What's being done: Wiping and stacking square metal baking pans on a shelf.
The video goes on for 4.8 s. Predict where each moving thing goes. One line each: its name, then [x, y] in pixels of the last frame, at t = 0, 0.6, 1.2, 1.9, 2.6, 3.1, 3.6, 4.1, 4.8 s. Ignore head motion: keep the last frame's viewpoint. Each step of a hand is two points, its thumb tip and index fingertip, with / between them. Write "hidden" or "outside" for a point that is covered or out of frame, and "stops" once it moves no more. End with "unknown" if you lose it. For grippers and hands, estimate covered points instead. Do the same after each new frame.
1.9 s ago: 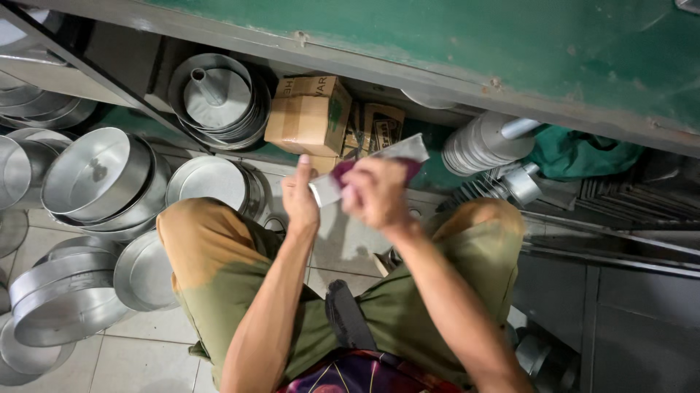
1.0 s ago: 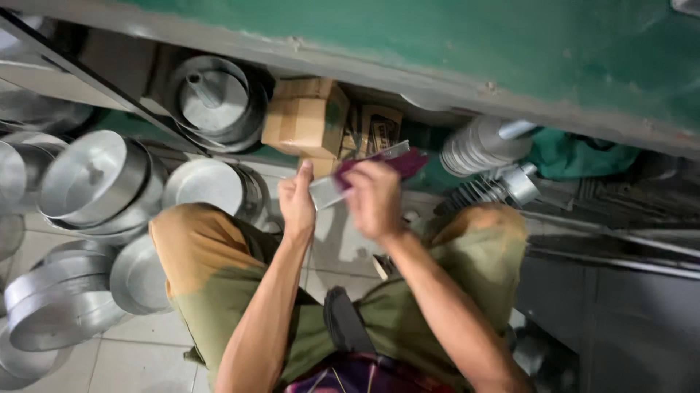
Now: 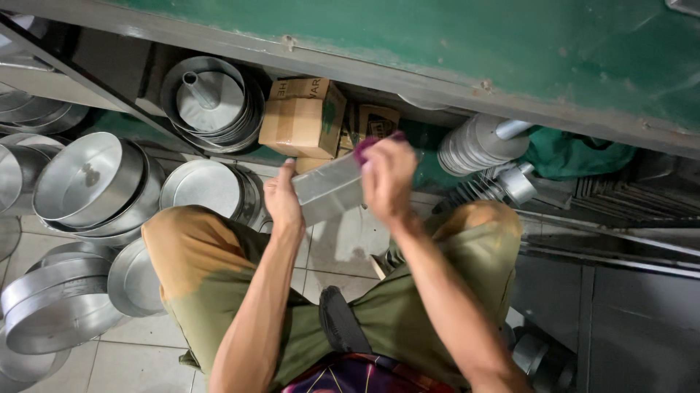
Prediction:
square metal baking pan with blue interior: [341, 186] [347, 202] [365, 190] [326, 176] [320, 177] [274, 161] [290, 164] [290, 160] [305, 155]
maroon cloth: [374, 148] [390, 157] [438, 153] [340, 170] [286, 138] [283, 165] [294, 146] [293, 131] [267, 159]
left hand: [297, 167]/[301, 197] [288, 167]/[295, 173] [303, 163]/[317, 183] [264, 174]/[308, 201] [253, 188]/[287, 206] [212, 181]/[251, 189] [231, 178]/[266, 197] [225, 177]/[260, 186] [235, 174]/[269, 181]
right hand: [369, 167]/[364, 163] [396, 147]/[403, 132] [437, 121]/[438, 133] [302, 207]/[294, 164] [242, 188]/[223, 165] [267, 236]/[253, 208] [246, 203]/[240, 166] [280, 197]/[260, 174] [270, 197]/[255, 164]

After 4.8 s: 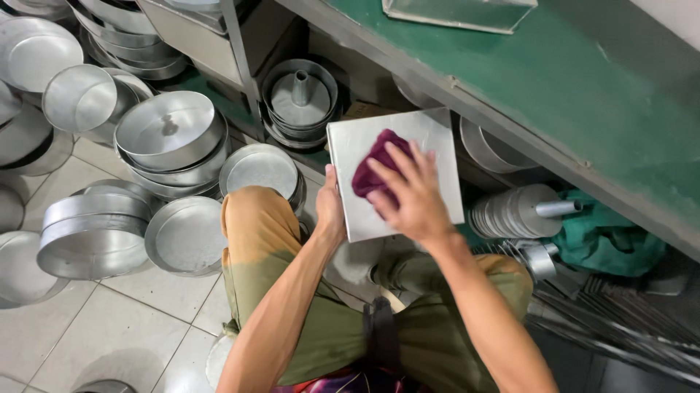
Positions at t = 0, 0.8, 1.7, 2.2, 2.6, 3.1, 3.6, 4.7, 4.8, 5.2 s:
square metal baking pan with blue interior: [396, 174] [377, 164] [376, 163] [402, 161] [417, 179] [429, 190] [422, 182] [430, 202] [433, 209] [437, 210]
maroon cloth: [382, 166] [366, 191] [450, 188] [427, 223] [401, 224] [439, 166] [383, 184] [373, 206] [400, 171] [407, 163]
left hand: [332, 170]/[352, 185] [321, 169]/[347, 193] [318, 175]/[344, 179] [347, 186]/[359, 198] [379, 185]/[365, 170] [377, 228]/[379, 167] [368, 224]/[371, 163] [374, 204]/[375, 181] [378, 208]/[373, 191] [383, 208]/[383, 187]
right hand: [370, 198]/[370, 167] [337, 222]/[353, 184] [474, 188]/[475, 186] [433, 194]/[434, 197] [405, 246]/[395, 227] [438, 197]/[452, 160] [395, 214]/[369, 188] [386, 220]/[370, 199] [411, 186]/[396, 168] [409, 172]/[419, 155]

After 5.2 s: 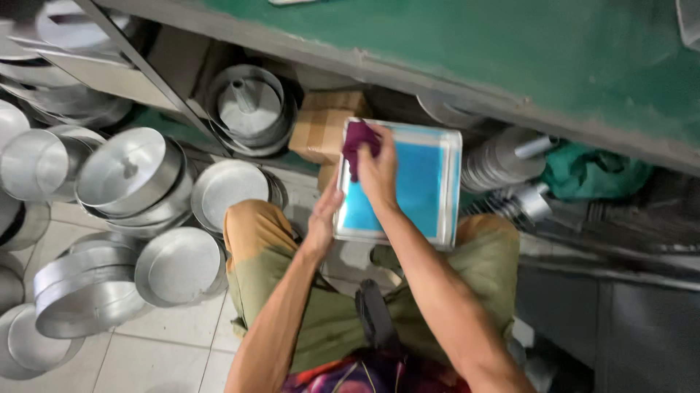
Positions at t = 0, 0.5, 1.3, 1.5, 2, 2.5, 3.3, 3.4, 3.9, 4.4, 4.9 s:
square metal baking pan with blue interior: [399, 183] [395, 176] [368, 161] [383, 170] [372, 166] [369, 162] [368, 176] [378, 186] [367, 179] [354, 172] [358, 171]
maroon cloth: [359, 144] [343, 138] [326, 204] [337, 166] [323, 213] [386, 211] [326, 190] [329, 171] [330, 225] [388, 206] [350, 217]
left hand: [343, 196]/[342, 174] [337, 193]/[332, 173] [313, 177]/[306, 154] [328, 177]/[326, 153] [318, 176]/[315, 154] [308, 179]/[306, 155] [316, 180]/[305, 154] [323, 181]/[316, 154] [309, 176]/[305, 149] [298, 176]/[291, 151] [298, 179]/[291, 155]
right hand: [363, 152]/[369, 132] [340, 162]/[352, 132] [340, 225]/[325, 220] [348, 174]/[334, 155] [336, 228]/[316, 211] [385, 248]/[386, 220] [333, 220]/[312, 184] [334, 201]/[319, 161] [348, 242]/[324, 239] [382, 255]/[387, 223] [351, 260]/[347, 240]

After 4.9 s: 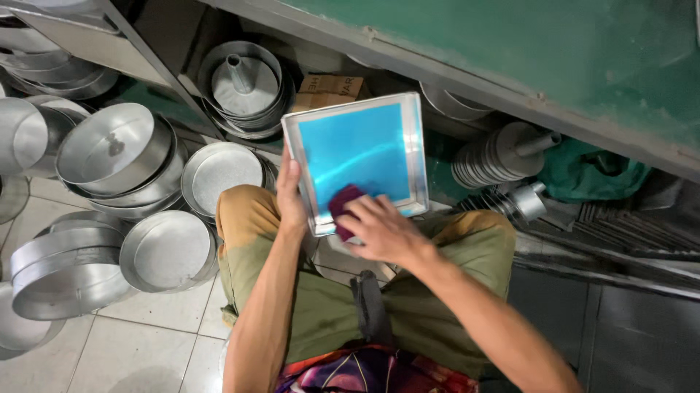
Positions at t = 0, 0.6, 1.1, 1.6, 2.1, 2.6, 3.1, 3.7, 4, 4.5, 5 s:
square metal baking pan with blue interior: [358, 162] [395, 136] [367, 173] [356, 164] [368, 166] [366, 175] [354, 167] [346, 138] [354, 147] [367, 170] [365, 169]
maroon cloth: [347, 209] [381, 189] [317, 179] [315, 201] [337, 226] [338, 222] [388, 209] [332, 199] [351, 204] [383, 144] [367, 146]
left hand: [295, 166]/[289, 140] [303, 175]/[291, 144] [306, 164]/[301, 135] [289, 158]/[282, 135] [302, 158]/[296, 135] [314, 157]/[302, 134] [292, 156]/[285, 132] [309, 173]/[317, 177] [306, 157]/[316, 159] [339, 194]/[337, 169] [336, 196]/[335, 166]
right hand: [345, 252]/[343, 232] [384, 209]/[372, 194] [322, 210]/[303, 169] [328, 232]/[301, 204] [349, 263]/[340, 240] [335, 271]/[334, 243] [399, 222]/[384, 217] [332, 231]/[324, 208] [359, 228]/[351, 214] [374, 167]/[391, 134] [361, 163]/[358, 140]

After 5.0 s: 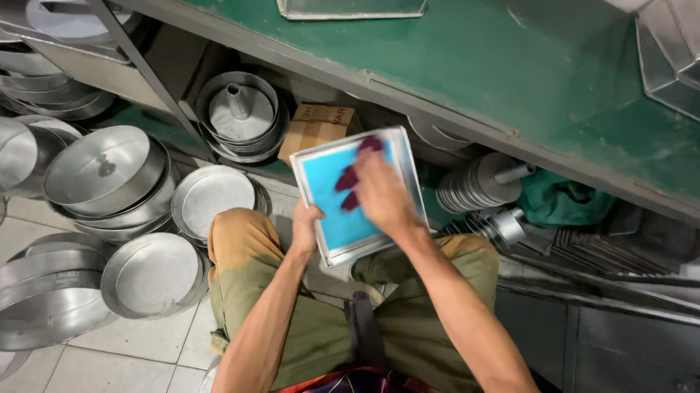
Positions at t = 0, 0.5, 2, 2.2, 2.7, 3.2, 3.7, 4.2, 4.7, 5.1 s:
square metal baking pan with blue interior: [359, 194] [353, 189] [333, 197] [340, 189] [363, 201] [363, 190] [372, 193] [365, 193] [365, 192] [342, 175]
maroon cloth: [360, 172] [318, 192] [379, 243] [380, 242] [422, 239] [420, 182] [393, 172] [324, 164] [331, 191] [386, 187]
left hand: [331, 219]/[330, 191] [318, 187]/[318, 186] [303, 199]/[299, 200] [283, 184]/[290, 195] [308, 184]/[324, 193] [293, 195]/[311, 206] [309, 192]/[327, 207] [311, 202]/[327, 212] [314, 203]/[321, 205] [299, 185]/[317, 195]
right hand: [355, 188]/[352, 167] [315, 224]/[309, 202] [361, 262]/[365, 222] [363, 240]/[370, 235] [418, 218]/[411, 218] [415, 193]/[434, 160] [380, 186]/[391, 171] [308, 182]/[307, 152] [308, 220]/[302, 197] [370, 201]/[365, 180]

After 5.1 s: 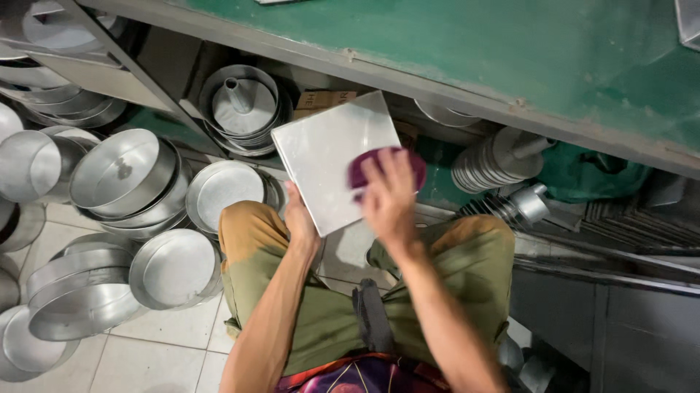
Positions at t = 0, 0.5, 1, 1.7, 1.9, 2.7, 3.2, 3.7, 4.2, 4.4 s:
square metal baking pan with blue interior: [341, 163] [337, 167] [353, 181] [362, 204] [370, 196] [330, 197] [505, 123] outside outside outside
maroon cloth: [386, 171] [417, 172] [443, 191] [370, 158] [414, 153] [438, 209] [560, 249] outside outside outside
left hand: [296, 177]/[319, 185] [281, 188]/[304, 198] [296, 182]/[318, 183] [321, 205]/[343, 223] [327, 199]/[341, 214] [265, 208]/[281, 204] [382, 114]/[436, 131] outside outside outside
right hand: [372, 188]/[364, 166] [431, 182]/[428, 163] [465, 185]/[466, 188] [375, 163]/[380, 159] [415, 148]/[419, 147] [462, 190]/[435, 175] [593, 245]/[582, 197] outside outside outside

